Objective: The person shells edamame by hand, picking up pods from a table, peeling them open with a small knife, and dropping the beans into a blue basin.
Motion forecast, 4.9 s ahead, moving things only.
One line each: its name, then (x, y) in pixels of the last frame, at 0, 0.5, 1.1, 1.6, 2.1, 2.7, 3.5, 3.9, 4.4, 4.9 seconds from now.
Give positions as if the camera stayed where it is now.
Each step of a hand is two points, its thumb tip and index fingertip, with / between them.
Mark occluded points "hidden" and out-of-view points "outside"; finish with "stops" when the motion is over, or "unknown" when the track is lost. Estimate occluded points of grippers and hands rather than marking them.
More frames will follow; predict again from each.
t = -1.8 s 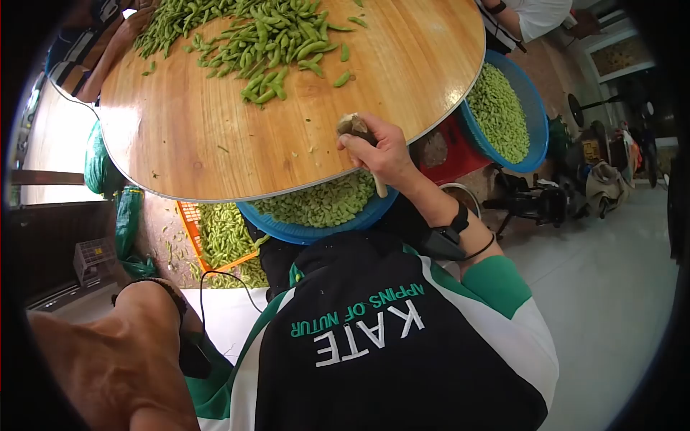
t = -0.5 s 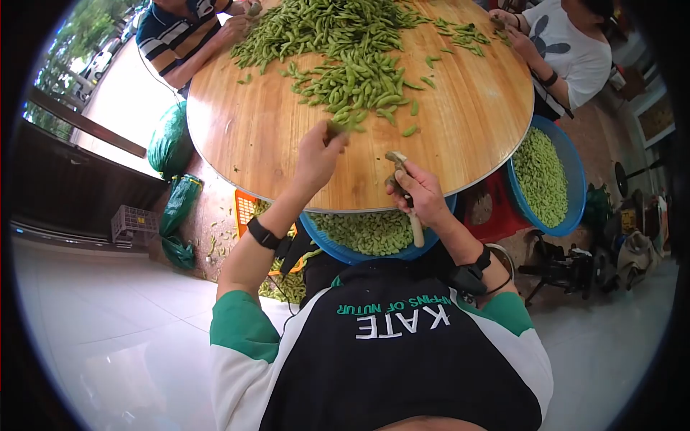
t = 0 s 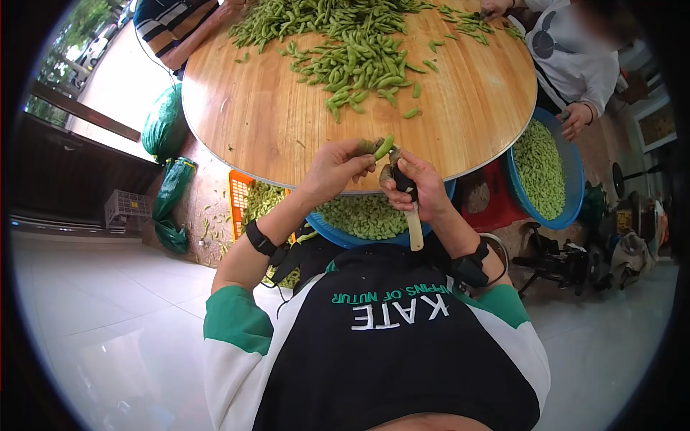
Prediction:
small knife with cream handle: (412, 213) (409, 214) (406, 218) (408, 185) (412, 194) (422, 219) (430, 197) (431, 197) (425, 213) (413, 218)
green edamame pod: (384, 148) (384, 153) (382, 150) (389, 172) (389, 203) (373, 190) hidden hidden hidden hidden
green edamame pod: (411, 113) (411, 113) (411, 113) (411, 113) (411, 113) (411, 113) (411, 113) (412, 114) (413, 147) (398, 150)
left hand: (370, 159)/(376, 157) (369, 162)/(374, 161) (376, 159)/(375, 152) (373, 180)/(376, 184) (378, 214)/(386, 208) (382, 193)/(387, 186) (387, 127)/(401, 120) (402, 120)/(412, 116) (409, 147)/(405, 151) (389, 152)/(387, 153)
right hand: (404, 159)/(386, 158) (400, 161)/(385, 160) (400, 158)/(388, 158) (389, 179)/(392, 161) (405, 195)/(402, 183) (399, 194)/(392, 183) (425, 155)/(418, 145) (433, 152)/(425, 140) (422, 164)/(411, 158) (409, 169)/(396, 159)

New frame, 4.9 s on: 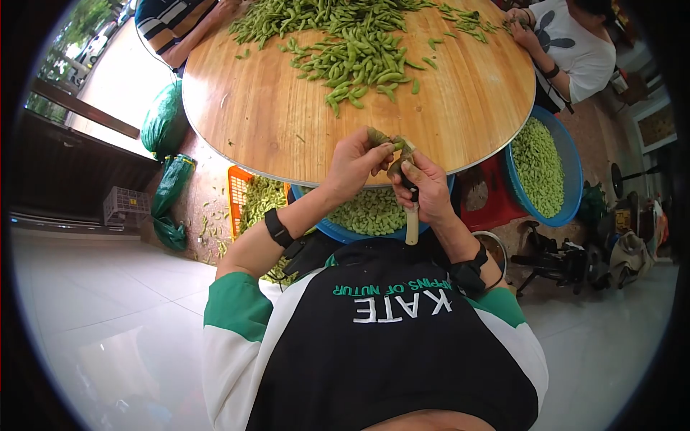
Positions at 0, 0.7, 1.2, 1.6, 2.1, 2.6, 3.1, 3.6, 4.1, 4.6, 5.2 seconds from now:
small knife with cream handle: (412, 211) (412, 213) (418, 214) (418, 217) (412, 178) (399, 199) (419, 217) (410, 212) (412, 216) (413, 219) (412, 178)
green edamame pod: (397, 144) (394, 147) (392, 153) (396, 147) (393, 163) hidden hidden hidden hidden hidden hidden
green edamame pod: (334, 108) (334, 108) (334, 108) (334, 108) (334, 108) (334, 108) (334, 105) (385, 148) (386, 158) (390, 151) (393, 164)
left hand: (388, 145)/(386, 147) (385, 147)/(384, 151) (389, 151)/(389, 151) (391, 156)/(388, 155) (384, 174)/(384, 172) (340, 218)/(335, 215) (338, 106)/(328, 105) (376, 158)/(379, 153) (376, 161)/(381, 157) (382, 159)/(383, 153) (385, 170)/(384, 168)
right hand: (408, 163)/(395, 153) (406, 165)/(391, 150) (411, 161)/(401, 160) (415, 163)/(405, 161) (399, 171)/(407, 153) (391, 202)/(387, 189) (396, 185)/(390, 171) (399, 164)/(384, 153) (402, 168)/(390, 163) (407, 162)/(393, 155) (397, 172)/(403, 152)

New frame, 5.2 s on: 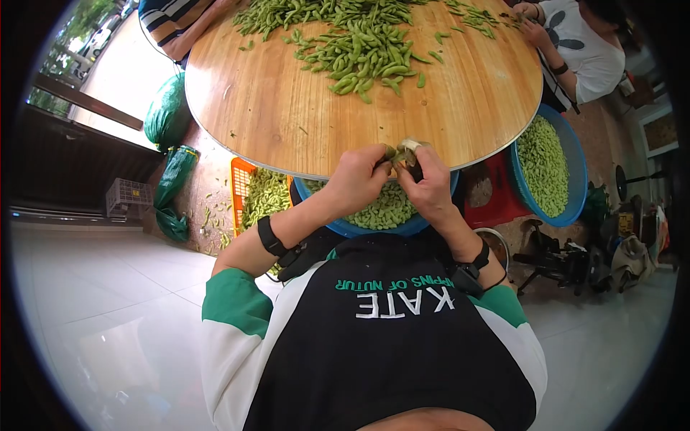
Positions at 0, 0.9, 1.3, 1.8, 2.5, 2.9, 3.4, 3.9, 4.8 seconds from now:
small knife with cream handle: (416, 172) (423, 211) (412, 199) (412, 203) (418, 213) (425, 208) (408, 177) (406, 196) (411, 199)
green edamame pod: hidden (337, 82) (383, 132) (383, 141) (390, 144) (397, 156) (391, 170) hidden hidden
left hand: (388, 164)/(387, 162) (337, 88)/(334, 81) (373, 135)/(377, 136) (373, 142)/(378, 142) (383, 154)/(381, 144) (388, 153)/(394, 161) (385, 173)/(386, 169) (302, 190)/(297, 191) (383, 145)/(385, 141)
right hand: (401, 166)/(407, 146) (400, 175)/(391, 159) (402, 148)/(387, 135) (397, 158)/(383, 145) (408, 157)/(394, 145) (408, 169)/(398, 152) (398, 173)/(404, 156) (389, 198)/(391, 184) (404, 149)/(389, 138)

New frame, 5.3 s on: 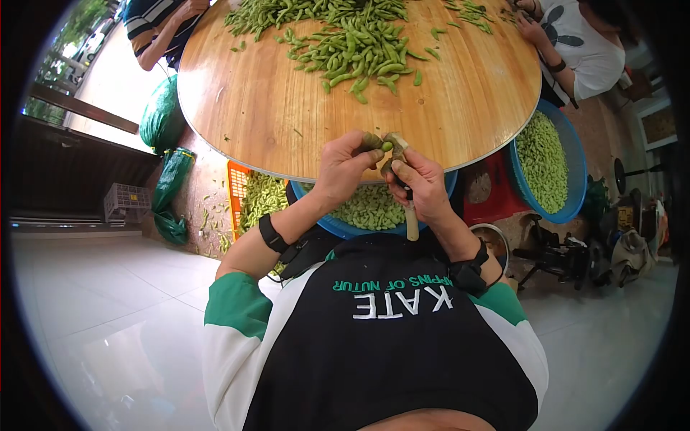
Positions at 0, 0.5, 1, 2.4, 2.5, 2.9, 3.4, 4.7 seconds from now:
small knife with cream handle: (410, 209) (415, 212) (421, 215) (416, 205) (415, 206) (420, 209) (420, 191) (413, 202)
green edamame pod: (386, 147) (393, 154) (389, 163) (389, 141) (388, 141) (385, 156) (401, 178) (249, 143)
left hand: (378, 156)/(380, 149) (383, 154)/(388, 155) (387, 164)/(391, 156) (382, 147)/(386, 150) (382, 148)/(386, 150) (379, 148)/(384, 153) (390, 179)/(389, 182) (344, 106)/(344, 108)
right hand: (398, 163)/(385, 149) (383, 185)/(374, 163) (413, 167)/(397, 148) (401, 156)/(388, 150) (399, 158)/(388, 151) (396, 172)/(388, 148) (404, 186)/(406, 168) (405, 157)/(392, 151)

